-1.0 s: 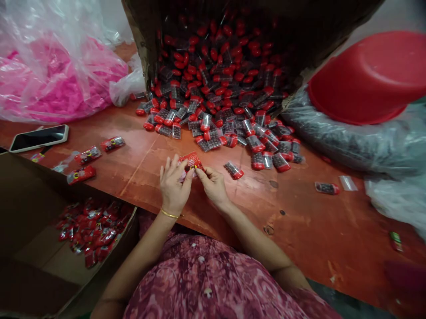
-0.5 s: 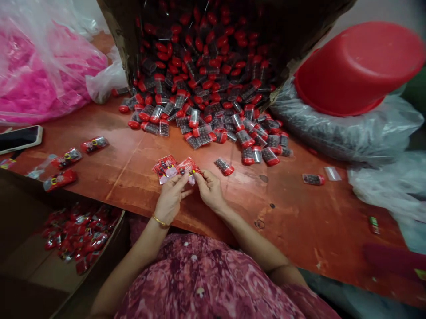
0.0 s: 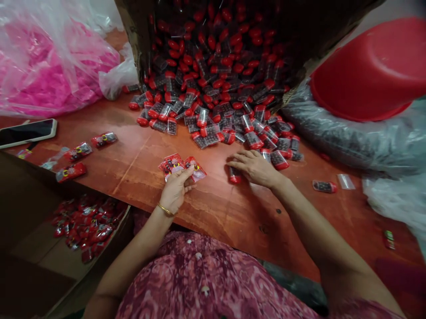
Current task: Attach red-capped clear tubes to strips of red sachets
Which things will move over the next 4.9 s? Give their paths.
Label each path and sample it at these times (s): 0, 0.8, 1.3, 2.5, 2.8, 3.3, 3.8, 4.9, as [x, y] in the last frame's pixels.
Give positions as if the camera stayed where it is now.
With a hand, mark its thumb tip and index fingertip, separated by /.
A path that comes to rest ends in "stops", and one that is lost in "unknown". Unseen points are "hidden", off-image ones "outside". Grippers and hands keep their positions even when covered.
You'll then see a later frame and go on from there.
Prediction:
red-capped clear tube: [235, 174] [224, 194] [217, 191] [209, 183] [203, 177] [191, 177] [191, 176] [85, 178]
red printed sachet: [194, 169] [200, 169] [203, 175] [199, 170] [194, 167] [183, 173] [188, 170] [84, 180]
left hand: [197, 165]/[193, 170] [200, 167]/[198, 173] [206, 171]/[203, 181] [209, 176]/[207, 175] [204, 172]/[204, 174] [194, 173]/[193, 172] [196, 178]/[198, 179] [176, 163]/[173, 159]
right hand: [238, 168]/[226, 164] [228, 203]/[227, 187] [222, 199]/[221, 185] [209, 192]/[210, 178] [203, 189]/[206, 172] [194, 183]/[191, 170] [196, 189]/[196, 172] [222, 173]/[227, 163]

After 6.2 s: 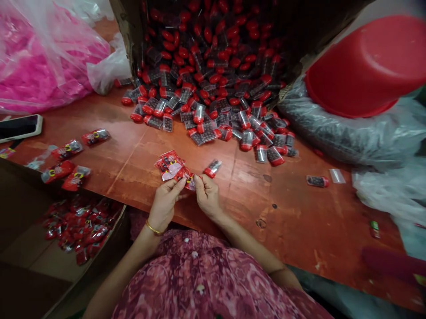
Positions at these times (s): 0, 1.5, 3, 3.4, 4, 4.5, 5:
red-capped clear tube: [212, 168] [206, 188] [184, 171] [106, 163] [96, 170] stops
red printed sachet: [186, 179] [192, 178] [179, 168] [105, 164] [95, 171] stops
left hand: [188, 179]/[188, 180] [189, 172]/[189, 179] [190, 169]/[194, 173] [90, 161]/[113, 155] [172, 162]/[173, 159] [179, 167]/[179, 164] [182, 166]/[181, 168]
right hand: [194, 178]/[193, 190] [213, 185]/[210, 193] [187, 177]/[195, 184] [238, 141]/[246, 132] [206, 172]/[207, 164] [187, 164]/[184, 171] [213, 170]/[203, 164]

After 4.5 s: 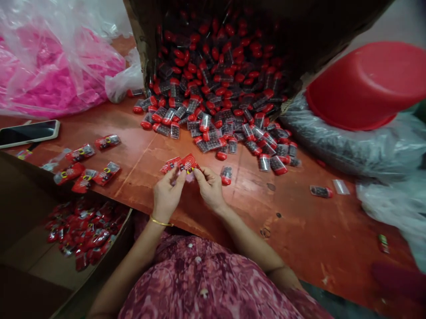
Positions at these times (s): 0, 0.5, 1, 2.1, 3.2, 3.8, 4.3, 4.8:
red-capped clear tube: [226, 175] [225, 177] [223, 179] [224, 177] [214, 194] [215, 194] [215, 197] [214, 193]
red printed sachet: [188, 167] [191, 174] [195, 177] [195, 177] [196, 179] [197, 179] [197, 182] [198, 186]
left hand: [187, 173]/[186, 169] [190, 172]/[188, 174] [195, 170]/[195, 173] [203, 178]/[200, 181] [201, 177]/[199, 184] [202, 181]/[200, 186] [198, 176]/[199, 185] [204, 183]/[199, 193]
right hand: [195, 170]/[192, 176] [219, 177]/[209, 171] [228, 183]/[219, 171] [202, 180]/[203, 189] [213, 197]/[214, 194] stops

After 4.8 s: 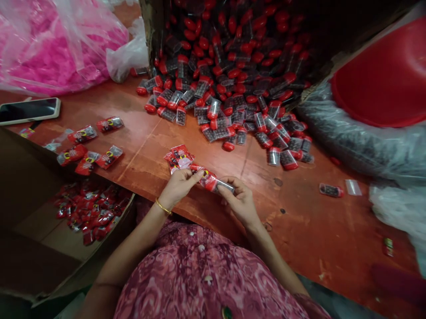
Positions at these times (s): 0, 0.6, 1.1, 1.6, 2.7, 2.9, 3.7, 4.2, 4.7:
red-capped clear tube: [219, 184] [213, 178] [210, 175] [212, 172] hidden hidden hidden hidden hidden
red printed sachet: [202, 175] [196, 167] [199, 163] [206, 165] hidden hidden hidden hidden hidden
stack of red sachets: [178, 158] [178, 158] [178, 158] [178, 158] [178, 158] [178, 158] [178, 153] [178, 151] [192, 146]
red printed sachet: hidden hidden hidden hidden hidden hidden [201, 156] [214, 148] [216, 155]
left hand: [208, 172]/[203, 183] [212, 168]/[211, 169] [215, 167]/[212, 168] unknown
right hand: [217, 187]/[218, 185] [212, 180]/[213, 177] [212, 183]/[209, 180] [213, 181]/[209, 179] [246, 153]/[257, 140] [236, 166]/[245, 151] [202, 154]/[201, 164] [218, 154]/[218, 168] [222, 158]/[217, 170]

